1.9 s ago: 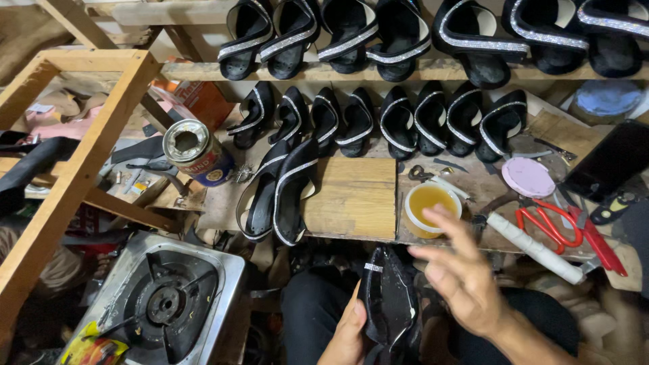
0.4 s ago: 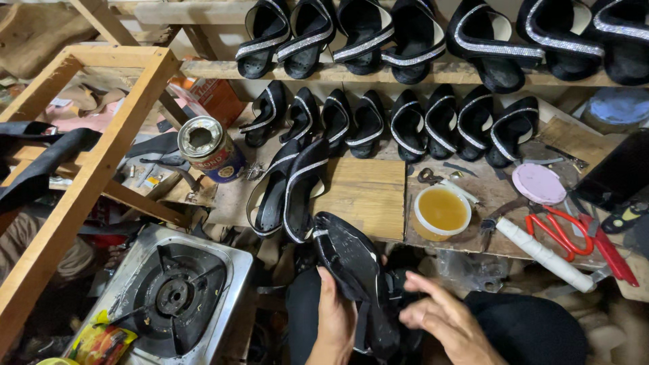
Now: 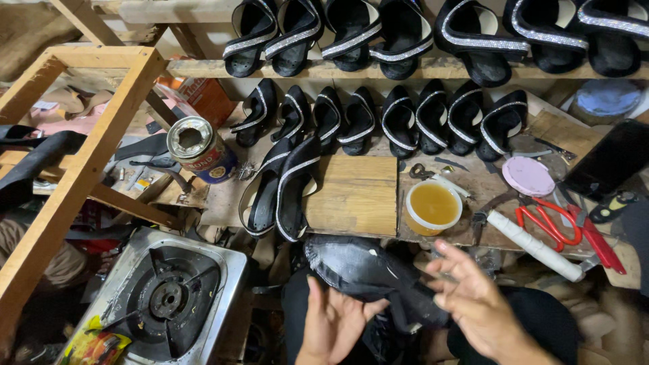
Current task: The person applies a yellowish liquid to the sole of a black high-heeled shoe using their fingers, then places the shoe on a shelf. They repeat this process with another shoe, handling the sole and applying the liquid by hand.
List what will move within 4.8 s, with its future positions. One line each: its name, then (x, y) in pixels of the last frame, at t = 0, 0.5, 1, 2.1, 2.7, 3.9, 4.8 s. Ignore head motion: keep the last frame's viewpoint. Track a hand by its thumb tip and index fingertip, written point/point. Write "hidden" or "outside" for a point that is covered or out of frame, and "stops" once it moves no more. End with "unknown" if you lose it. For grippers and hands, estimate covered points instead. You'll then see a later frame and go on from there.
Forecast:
black slingback shoe with rhinestone strap: (370, 279) (386, 307) (378, 299) (394, 301) (395, 304) (381, 304) (393, 301)
left hand: (310, 278)/(356, 257) (365, 286)/(399, 293) (358, 276)/(392, 288) (376, 277)/(393, 261) (377, 280)/(397, 273) (361, 275)/(395, 289) (375, 281)/(402, 280)
right hand: (441, 303)/(438, 248) (425, 237)/(427, 222) (423, 236)/(435, 205) (406, 314)/(395, 273) (412, 294)/(406, 248) (437, 218)/(440, 208) (420, 268)/(411, 242)

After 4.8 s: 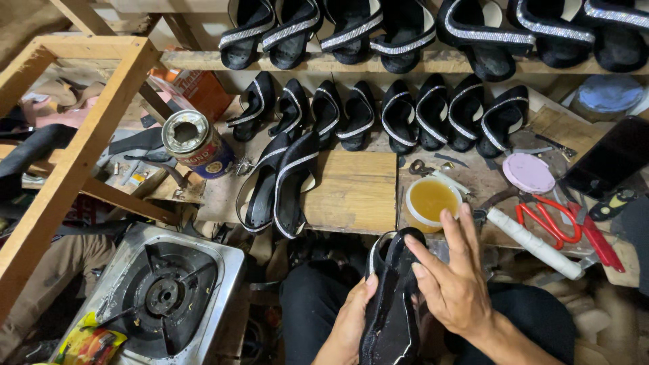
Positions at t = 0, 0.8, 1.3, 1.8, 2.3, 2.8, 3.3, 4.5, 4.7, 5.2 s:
black slingback shoe with rhinestone strap: (391, 298) (377, 289) (388, 284) (393, 288) (386, 289) (382, 251) (385, 242) (385, 258) (385, 256) (374, 258)
left hand: (374, 278)/(400, 277) (352, 265)/(395, 270) (365, 265)/(397, 262) (375, 262)/(400, 258) (361, 255)/(398, 264) (357, 224)/(397, 228) (361, 215)/(401, 220) (365, 228)/(401, 236) (366, 231)/(398, 237) (352, 228)/(386, 234)
right hand: (419, 265)/(410, 239) (431, 226)/(442, 206) (395, 332)/(380, 291) (403, 320)/(388, 290) (412, 290)/(407, 271) (425, 217)/(437, 190) (442, 220)/(452, 217) (398, 322)/(382, 295) (392, 322)/(376, 288) (416, 273)/(413, 253)

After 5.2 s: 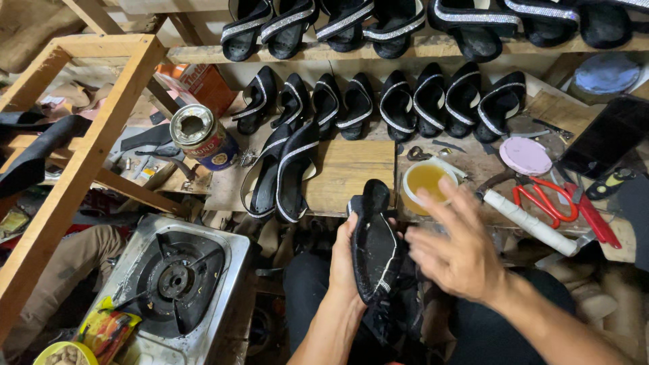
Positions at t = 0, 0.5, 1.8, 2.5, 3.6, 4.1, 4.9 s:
black slingback shoe with rhinestone strap: (374, 241) (369, 236) (381, 257) (367, 253) (410, 285) (393, 267) (378, 252)
left hand: (352, 213)/(386, 218) (344, 207)/(379, 210) (354, 249)/(382, 224) (355, 280)/(364, 225) (370, 302)/(372, 313) (360, 282)/(371, 294) (362, 280)/(365, 288)
right hand: (415, 254)/(412, 236) (424, 222)/(430, 215) (399, 287)/(384, 261) (425, 304)/(422, 249) (448, 238)/(409, 192) (425, 199)/(426, 177) (440, 217)/(433, 221)

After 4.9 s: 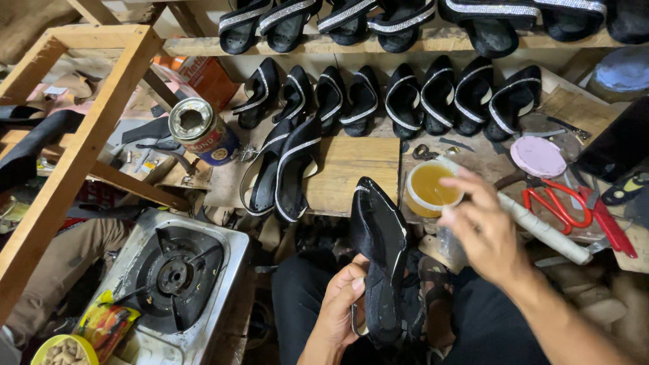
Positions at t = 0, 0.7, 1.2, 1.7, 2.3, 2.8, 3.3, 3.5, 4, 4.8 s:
black slingback shoe with rhinestone strap: (379, 253) (382, 249) (386, 248) (374, 250) (373, 241) (388, 237) (389, 236) (390, 238) (370, 235) (368, 264)
left hand: (362, 282)/(365, 290) (373, 280)/(372, 287) (369, 273)/(371, 280) (357, 268)/(362, 277) (356, 262)/(360, 273) (370, 264)/(373, 271) (368, 257)/(372, 267) (368, 258)/(372, 269) (349, 252)/(357, 258) (343, 284)/(349, 289)
right hand: (445, 219)/(438, 222) (399, 291)/(389, 266) (399, 300)/(384, 274) (418, 237)/(418, 220) (435, 253)/(425, 250) (408, 312)/(385, 272) (412, 328)/(383, 305) (408, 328)/(383, 301) (425, 330)/(404, 294) (425, 209)/(435, 186)

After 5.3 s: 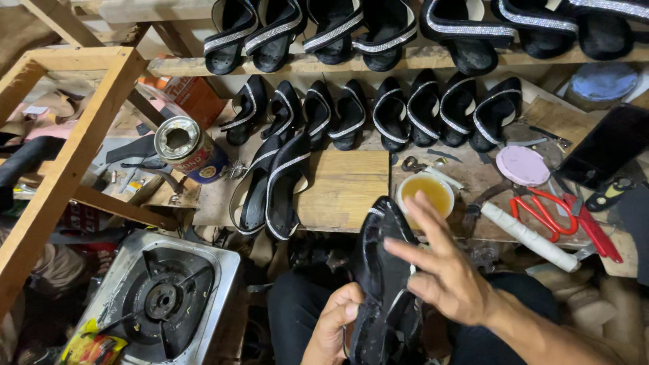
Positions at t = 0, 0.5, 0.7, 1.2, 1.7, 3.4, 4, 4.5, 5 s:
black slingback shoe with rhinestone strap: (384, 279) (383, 280) (384, 271) (371, 219) (415, 174) hidden outside outside hidden
left hand: (357, 304)/(354, 310) (359, 301)/(357, 309) (358, 292)/(361, 297) (364, 250)/(366, 256) (403, 207)/(405, 215) (369, 169)/(377, 164) (368, 171)/(376, 167) (370, 175)/(377, 171) (231, 85)/(249, 76)
right hand: (419, 275)/(392, 242) (411, 296)/(391, 263) (406, 289)/(393, 252) (430, 289)/(421, 242) (477, 263)/(482, 195) unknown

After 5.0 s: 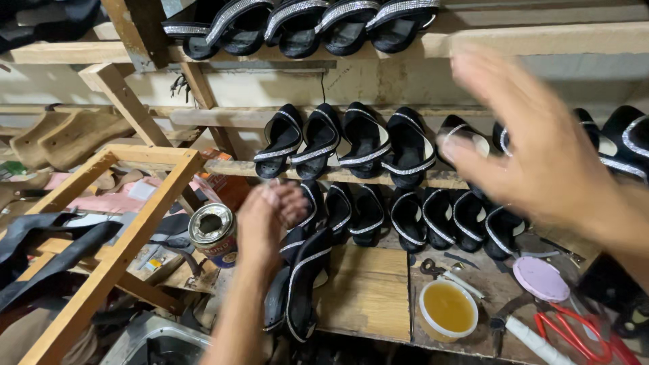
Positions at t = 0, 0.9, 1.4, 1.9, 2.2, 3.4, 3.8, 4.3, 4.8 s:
black slingback shoe with rhinestone strap: (193, 30) (157, 19) (382, 325) outside outside outside outside outside outside
left hand: (271, 184)/(286, 176) (121, 25)/(142, 45) outside outside/(375, 341) outside/(381, 329) outside outside outside outside/(397, 362)
right hand: (450, 152)/(463, 80) outside/(473, 362) outside/(471, 308) outside/(440, 291) (413, 361)/(419, 308) outside outside outside outside

